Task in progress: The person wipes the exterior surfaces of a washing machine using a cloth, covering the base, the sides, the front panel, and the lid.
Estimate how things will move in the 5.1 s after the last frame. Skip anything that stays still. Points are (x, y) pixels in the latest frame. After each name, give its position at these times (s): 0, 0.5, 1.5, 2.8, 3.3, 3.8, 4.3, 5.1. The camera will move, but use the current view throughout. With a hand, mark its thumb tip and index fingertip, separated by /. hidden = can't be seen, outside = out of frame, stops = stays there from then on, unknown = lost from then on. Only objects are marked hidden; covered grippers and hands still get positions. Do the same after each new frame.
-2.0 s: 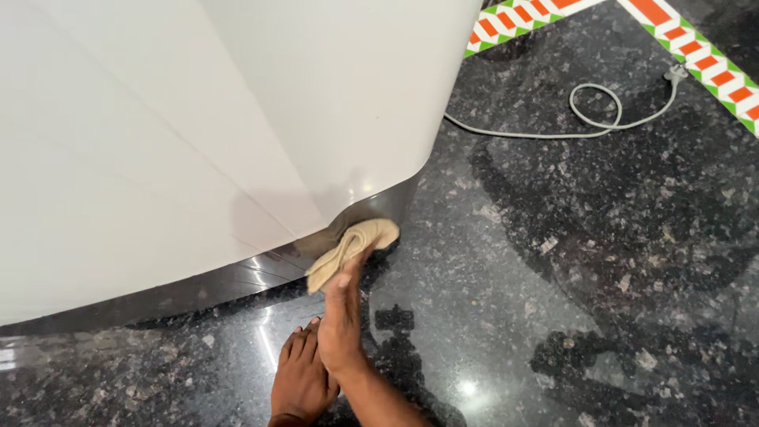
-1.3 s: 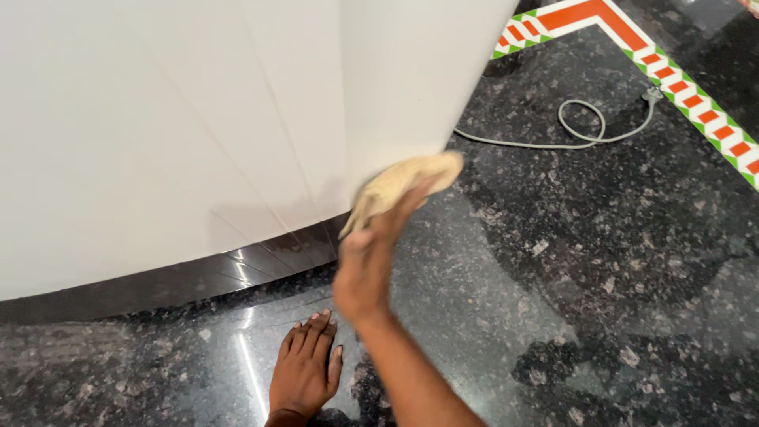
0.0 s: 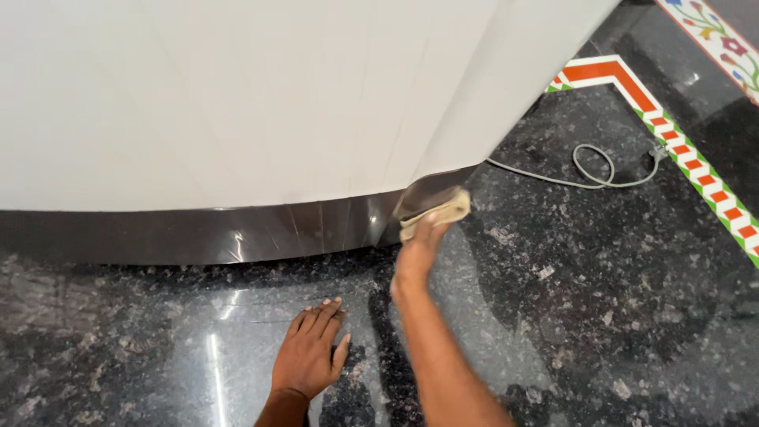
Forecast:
beige cloth: (438, 211) (438, 185) (408, 199) (399, 203) (414, 199) (467, 182) (467, 178) (463, 191)
left hand: (345, 336)/(341, 310) (344, 334)/(338, 308) (347, 320)/(340, 305) (349, 333)/(344, 310) stops
right hand: (435, 214)/(444, 205) (415, 197)/(456, 185) (374, 231)/(416, 192) (379, 228)/(424, 192) (373, 231)/(427, 194) (481, 183)/(477, 172) (471, 191)/(487, 174) (497, 180)/(462, 173)

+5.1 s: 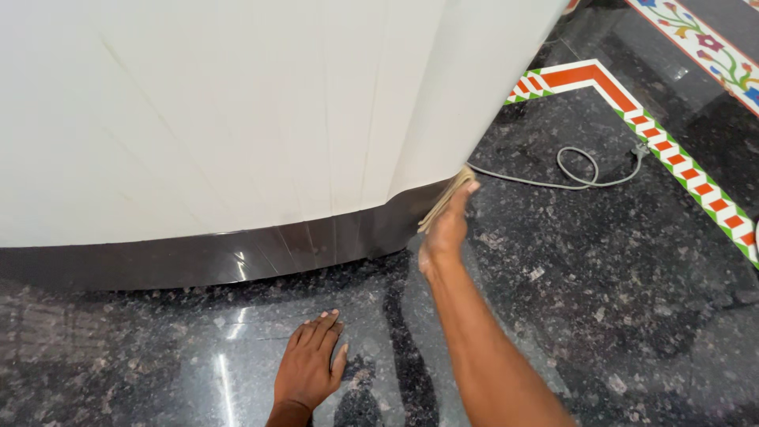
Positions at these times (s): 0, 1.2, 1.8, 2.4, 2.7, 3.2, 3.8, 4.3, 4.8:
beige cloth: (448, 197) (402, 212) (347, 236) (321, 285) (321, 285) (320, 294) (298, 260) (171, 283) (219, 264)
left hand: (343, 348)/(339, 325) (347, 350)/(341, 323) (346, 353)/(339, 325) (343, 350)/(337, 326) (346, 351)/(337, 326) (320, 295)/(318, 298) (335, 276)/(322, 251) (188, 280)/(184, 271) (231, 274)/(227, 251)
right hand: (476, 184)/(446, 179) (353, 251)/(400, 213) (296, 281)/(322, 237) (363, 348)/(363, 324) (365, 349)/(367, 325) (351, 328)/(360, 297) (348, 324)/(361, 285) (347, 317)/(355, 286) (347, 315)/(354, 284)

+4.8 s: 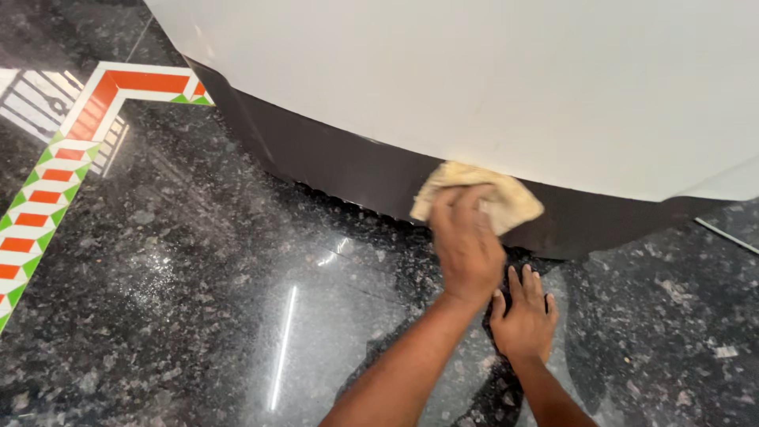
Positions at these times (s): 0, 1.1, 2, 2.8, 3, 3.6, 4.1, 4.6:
beige cloth: (479, 195) (302, 155) (413, 117) (534, 86) (535, 107) outside outside outside
left hand: (483, 207)/(484, 186) (319, 165)/(285, 145) (447, 147)/(443, 112) (522, 148)/(544, 36) (517, 154)/(541, 63) (632, 36)/outside outside outside
right hand: (496, 294)/(512, 268) (494, 287)/(509, 264) (496, 293)/(513, 269) (487, 296)/(509, 269) (485, 306)/(506, 279) (486, 312)/(501, 283) (513, 299)/(526, 264) outside/(755, 220)

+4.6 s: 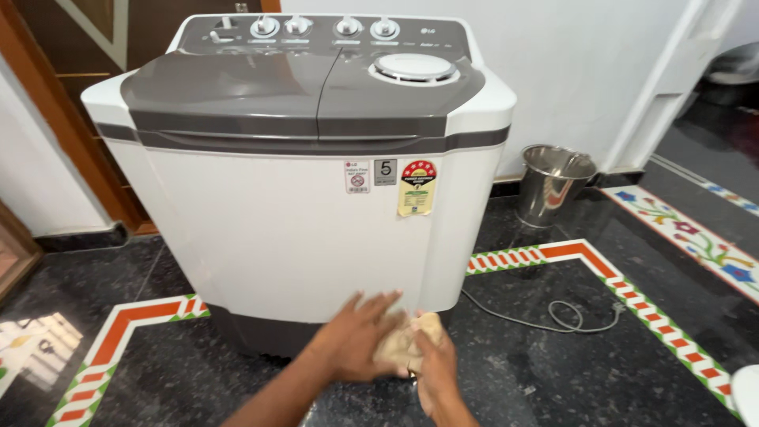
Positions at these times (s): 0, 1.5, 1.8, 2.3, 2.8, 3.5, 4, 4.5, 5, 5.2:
beige cloth: (409, 340) (372, 225) (365, 312) (344, 235) (327, 294) (318, 243) (246, 252) (269, 238) (271, 295) (265, 257)
left hand: (400, 371)/(396, 315) (301, 252)/(336, 196) (291, 234)/(327, 201) (286, 236)/(324, 208) (281, 235)/(324, 206) (317, 269)/(314, 245) (270, 258)/(221, 247) (295, 250)/(266, 228) (283, 298)/(262, 293) (291, 265)/(261, 248)
right hand: (417, 329)/(416, 315) (354, 258)/(357, 224) (361, 352)/(354, 314) (329, 269)/(328, 236) (328, 315)/(316, 293) (332, 270)/(317, 243) (343, 267)/(323, 205) (340, 273)/(324, 213) stops

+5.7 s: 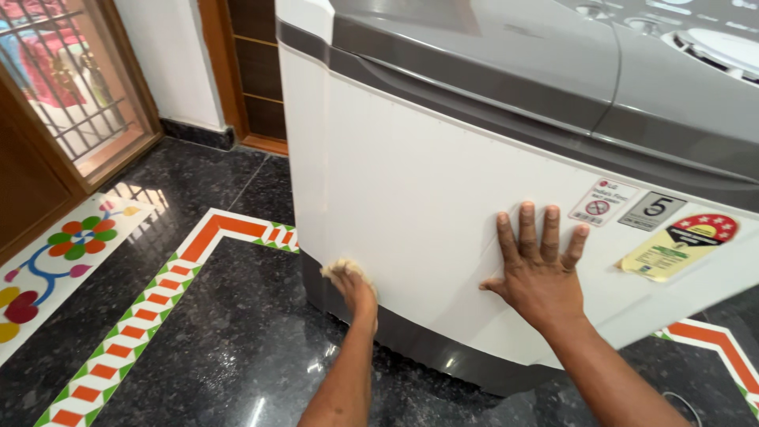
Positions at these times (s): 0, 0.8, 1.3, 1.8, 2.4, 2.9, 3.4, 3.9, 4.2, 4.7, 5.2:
beige cloth: (349, 278) (419, 268) (454, 258) (456, 289) (322, 153) (355, 261) (349, 211) (395, 285) (400, 200) (391, 294) (396, 216)
left hand: (349, 270)/(333, 266) (442, 279)/(412, 256) (483, 289)/(480, 258) (469, 313)/(472, 281) (341, 164)/(313, 141) (374, 262)/(349, 251) (372, 224)/(339, 203) (408, 285)/(381, 270) (426, 220)/(397, 191) (405, 299)/(382, 281) (417, 232)/(393, 206)
right hand: (482, 289)/(503, 216) (492, 284)/(508, 215) (495, 264)/(509, 218) (492, 266)/(507, 219) (475, 272)/(496, 218) (473, 274)/(497, 217) (473, 277)/(495, 221) (473, 274)/(498, 219) (474, 274)/(499, 220) (472, 273)/(499, 220) (490, 261)/(498, 219)

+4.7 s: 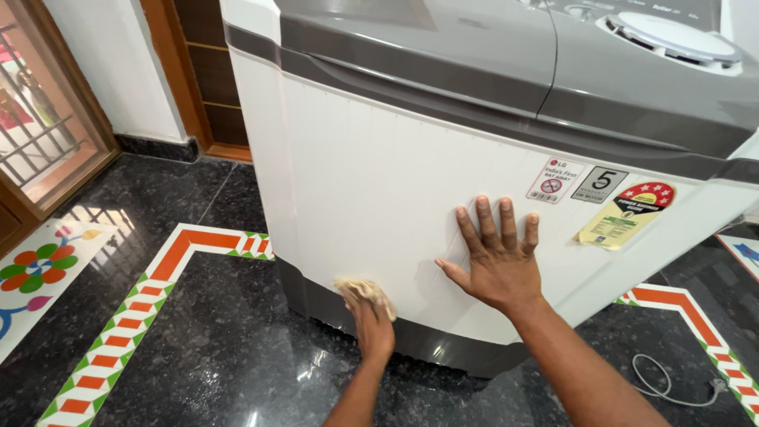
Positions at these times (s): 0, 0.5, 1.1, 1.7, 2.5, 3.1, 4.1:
beige cloth: (365, 294) (361, 215) (408, 283) (399, 286) (475, 318) (495, 382) (491, 391)
left hand: (379, 297)/(355, 282) (383, 229)/(357, 205) (432, 307)/(421, 276) (406, 307)/(400, 281) (456, 301)/(466, 294) (495, 342)/(503, 353) (501, 391)/(498, 374)
right hand: (440, 264)/(459, 210) (456, 251)/(458, 209) (459, 251)/(461, 210) (459, 247)/(460, 206) (509, 363)/(511, 329) (543, 365)/(537, 361) (500, 374)/(498, 362)

